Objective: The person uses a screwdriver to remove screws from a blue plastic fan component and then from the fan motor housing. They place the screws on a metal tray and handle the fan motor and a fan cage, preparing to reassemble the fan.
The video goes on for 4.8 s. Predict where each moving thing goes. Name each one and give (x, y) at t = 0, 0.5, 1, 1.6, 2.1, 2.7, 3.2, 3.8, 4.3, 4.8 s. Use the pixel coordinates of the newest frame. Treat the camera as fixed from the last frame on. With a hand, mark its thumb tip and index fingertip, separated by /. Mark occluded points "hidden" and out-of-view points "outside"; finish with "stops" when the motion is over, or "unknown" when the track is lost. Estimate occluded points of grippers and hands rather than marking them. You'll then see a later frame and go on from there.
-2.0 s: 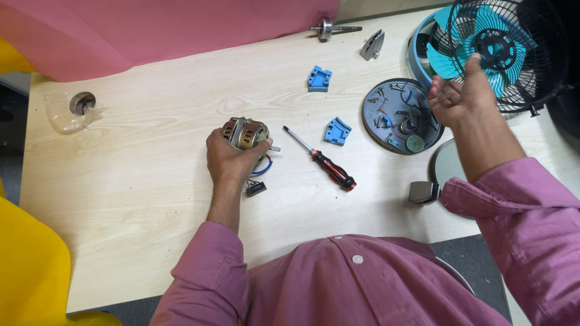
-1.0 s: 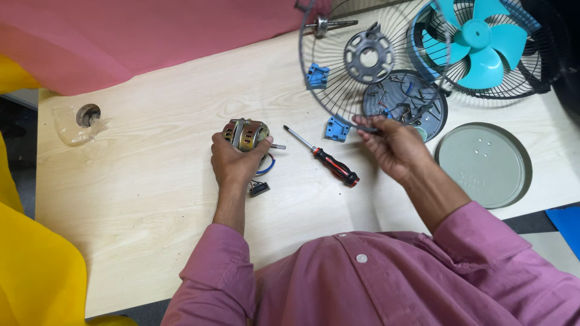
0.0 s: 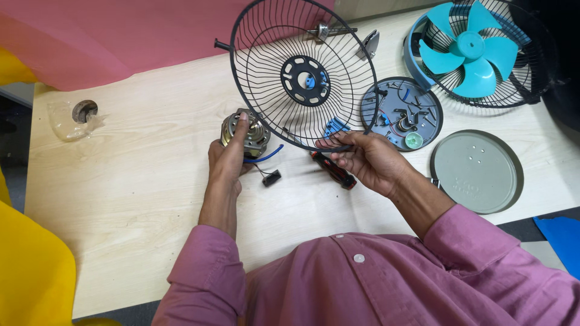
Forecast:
metal fan motor with wires: (246, 137) (246, 149) (250, 151) (256, 145) (266, 146) (268, 148) (268, 141) (257, 137) (276, 137) (300, 143)
black wire fan cage with open hub: (305, 81) (301, 85) (279, 107) (288, 104) (284, 116) (277, 118) (266, 129) (324, 87) (326, 99) (326, 99)
left hand: (244, 117)/(252, 138) (228, 133)/(242, 167) (240, 154)/(226, 167) (250, 182)/(243, 157) (273, 164)/(242, 131) (290, 159)/(242, 138) (294, 153)/(244, 139) (280, 140)/(243, 127) (254, 131)/(274, 130) (266, 137)/(274, 129)
right hand: (348, 136)/(336, 139) (347, 134)/(335, 141) (334, 142)/(323, 153) (345, 140)/(334, 148) (351, 144)/(339, 153) (349, 140)/(333, 147) (341, 143)/(327, 152) (366, 126)/(351, 134) (298, 139)/(316, 118) (288, 158)/(314, 123)

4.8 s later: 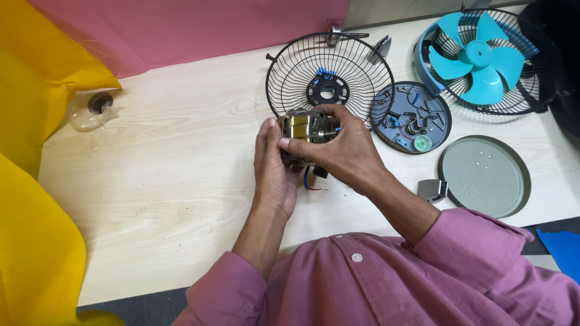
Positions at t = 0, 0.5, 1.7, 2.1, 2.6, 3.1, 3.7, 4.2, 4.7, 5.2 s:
metal fan motor with wires: (302, 134) (301, 129) (280, 137) (277, 142) (275, 146) (275, 142) (284, 123) (292, 115) (299, 117) (300, 120)
left hand: (268, 126)/(277, 119) (268, 119)/(282, 115) (239, 125)/(281, 115) (240, 126)/(281, 119) (239, 132)/(278, 123) (242, 137)/(277, 121) (248, 110)/(281, 99) (255, 100)/(291, 93) (263, 102)/(297, 94) (265, 107)/(299, 98)
right hand: (289, 148)/(317, 114) (288, 140)/(319, 107) (284, 142)/(289, 124) (283, 156)/(288, 132) (282, 161)/(287, 135) (279, 159)/(286, 123) (276, 162)/(296, 90) (281, 152)/(308, 88) (288, 153)/(316, 91) (289, 156)/(316, 94)

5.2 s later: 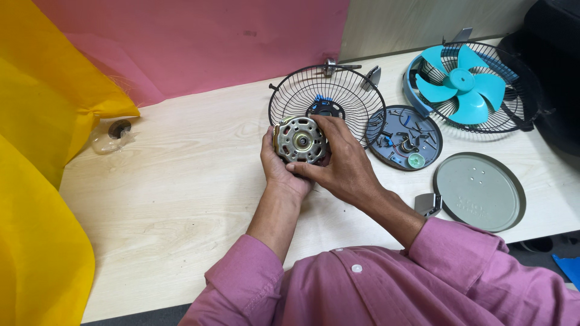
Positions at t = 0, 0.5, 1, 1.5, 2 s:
metal fan motor with wires: (300, 141) (300, 143) (290, 142) (287, 108) (305, 80)
left hand: (268, 130)/(299, 122) (269, 131)/(300, 124) (254, 130)/(288, 119) (254, 108)/(288, 89) (273, 61)/(300, 72)
right hand: (289, 172)/(313, 117) (289, 173)/(313, 118) (277, 176)/(302, 115) (320, 67)/(298, 79) (338, 47)/(297, 58)

